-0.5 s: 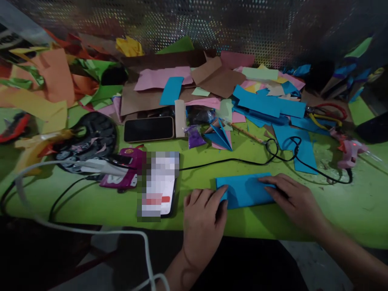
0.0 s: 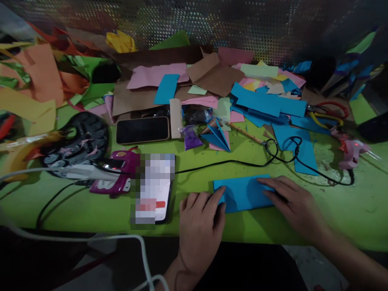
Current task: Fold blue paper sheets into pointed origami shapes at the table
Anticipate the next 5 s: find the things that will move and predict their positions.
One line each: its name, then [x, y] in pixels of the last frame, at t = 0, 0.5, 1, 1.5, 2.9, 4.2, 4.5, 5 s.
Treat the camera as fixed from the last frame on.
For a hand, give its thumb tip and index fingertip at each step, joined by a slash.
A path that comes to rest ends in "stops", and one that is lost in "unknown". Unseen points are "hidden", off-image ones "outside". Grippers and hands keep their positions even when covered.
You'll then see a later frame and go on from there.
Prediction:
blue origami paper sheet: [243, 193] [243, 192] [242, 192] [246, 192] [244, 201] [256, 210] [254, 195] [251, 194]
left hand: [220, 203]/[225, 189] [220, 203]/[228, 188] [230, 214]/[244, 198] [241, 229]/[241, 205] [213, 233]/[218, 220] [224, 223]/[239, 219] [230, 201]/[225, 208] [226, 194]/[225, 178]
right hand: [267, 191]/[257, 182] [265, 191]/[257, 179] [264, 190]/[256, 178] [247, 244]/[236, 218] [247, 206]/[237, 177] [289, 211]/[273, 207] [279, 197]/[292, 210] [278, 194]/[269, 186]

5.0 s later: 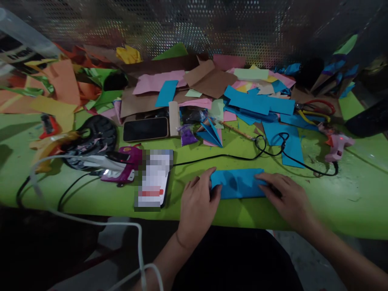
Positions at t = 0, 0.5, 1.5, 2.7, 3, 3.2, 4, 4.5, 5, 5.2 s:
blue origami paper sheet: [238, 184] [237, 183] [237, 183] [239, 185] [239, 185] [241, 188] [241, 151] [235, 151] [242, 149] [243, 148]
left hand: [217, 184]/[216, 170] [217, 184]/[218, 179] [230, 207]/[241, 190] [211, 220]/[217, 199] [217, 226]/[218, 200] [220, 227]/[219, 199] [231, 171]/[211, 140] [233, 143]/[229, 132] [223, 147]/[227, 143] [220, 145]/[226, 139]
right hand: [263, 184]/[256, 177] [262, 185]/[253, 180] [259, 185]/[252, 180] [268, 220]/[256, 202] [272, 212]/[263, 192] [254, 198]/[250, 172] [263, 156]/[268, 160] [244, 177]/[246, 143] [268, 144]/[266, 126] [269, 143]/[271, 121]

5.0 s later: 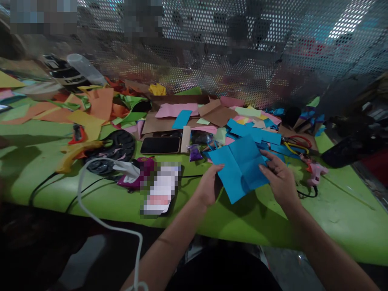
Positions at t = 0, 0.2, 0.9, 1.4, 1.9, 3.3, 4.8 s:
blue origami paper sheet: [240, 167] [240, 167] [243, 181] [247, 188] [244, 178] [245, 167] [258, 157]
left hand: [225, 164]/[228, 162] [223, 163]/[227, 159] [235, 176]/[236, 172] [235, 178]/[238, 171] [240, 175]/[240, 173] [242, 171]/[240, 166] [241, 176]/[236, 170]
right hand: [260, 165]/[259, 151] [261, 164]/[262, 148] [264, 168]/[266, 143] [268, 183]/[262, 179] [261, 174]/[266, 174] [249, 174]/[253, 174] [258, 165]/[260, 172]

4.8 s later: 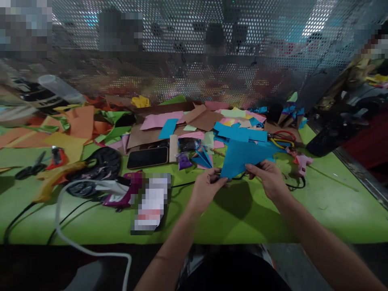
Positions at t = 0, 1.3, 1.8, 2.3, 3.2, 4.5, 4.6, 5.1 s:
blue origami paper sheet: [244, 157] [232, 169] [236, 192] [231, 165] [236, 160] [243, 172] [243, 172] [247, 167]
left hand: [230, 178]/[226, 173] [225, 175]/[221, 176] [229, 173]/[227, 162] [224, 159]/[222, 155] [224, 165]/[221, 163] [225, 166]/[228, 170] [225, 166]/[228, 168] [231, 172]/[237, 164]
right hand: [245, 165]/[248, 172] [255, 160]/[257, 158] [248, 167]/[251, 166] [245, 167]/[244, 158] [244, 164]/[247, 166] [236, 172]/[234, 167] [235, 172]/[234, 167] [236, 169]/[237, 162]

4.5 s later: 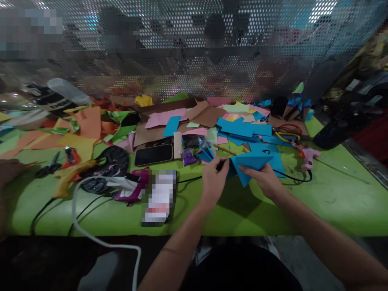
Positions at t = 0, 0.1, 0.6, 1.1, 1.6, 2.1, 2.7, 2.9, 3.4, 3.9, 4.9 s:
blue origami paper sheet: [247, 166] [247, 166] [251, 161] [252, 161] [255, 170] [250, 167] [251, 161] stops
left hand: [229, 160]/[232, 164] [229, 160]/[232, 163] [236, 166]/[241, 159] [236, 168]/[242, 158] [235, 165]/[240, 162] [229, 163]/[233, 166] [233, 164]/[237, 156] [233, 166]/[238, 156] [234, 166]/[239, 157] [234, 166]/[239, 158] [238, 168]/[240, 158]
right hand: [240, 166]/[238, 161] [239, 166]/[238, 161] [240, 163]/[241, 157] [241, 163]/[244, 155] [246, 169]/[246, 160] [240, 167]/[241, 167] [237, 166]/[240, 167] [238, 165]/[241, 167] [238, 163]/[242, 170] [239, 162]/[242, 168] [241, 162]/[243, 165]

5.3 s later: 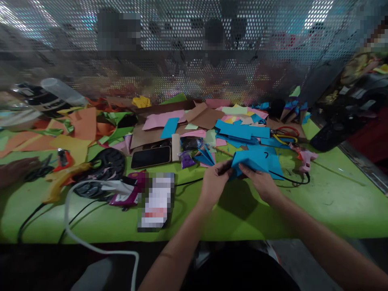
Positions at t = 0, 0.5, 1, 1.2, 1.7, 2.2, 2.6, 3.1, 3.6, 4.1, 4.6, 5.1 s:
blue origami paper sheet: [249, 162] [244, 159] [252, 169] [247, 168] [251, 179] [244, 157] [243, 154] [246, 155] [246, 155] [243, 152] [229, 144] [232, 145]
left hand: [235, 170]/[236, 161] [228, 168]/[227, 156] [233, 175]/[232, 157] [229, 174]/[228, 155] [233, 179]/[237, 160] [230, 167]/[229, 170] [233, 167]/[231, 168] [236, 168]/[240, 166] [237, 170]/[242, 162] [235, 169]/[240, 163] [232, 164]/[232, 155] [233, 165]/[236, 161]
right hand: [239, 164]/[238, 166] [265, 152]/[261, 143] [257, 161]/[257, 156] [262, 151]/[257, 145] [245, 168]/[246, 167] [275, 146]/[268, 142] [238, 166]/[241, 165] [239, 164]/[254, 173] [239, 163]/[252, 173] [241, 163]/[246, 164] [232, 171]/[231, 177] [230, 174]/[232, 178]

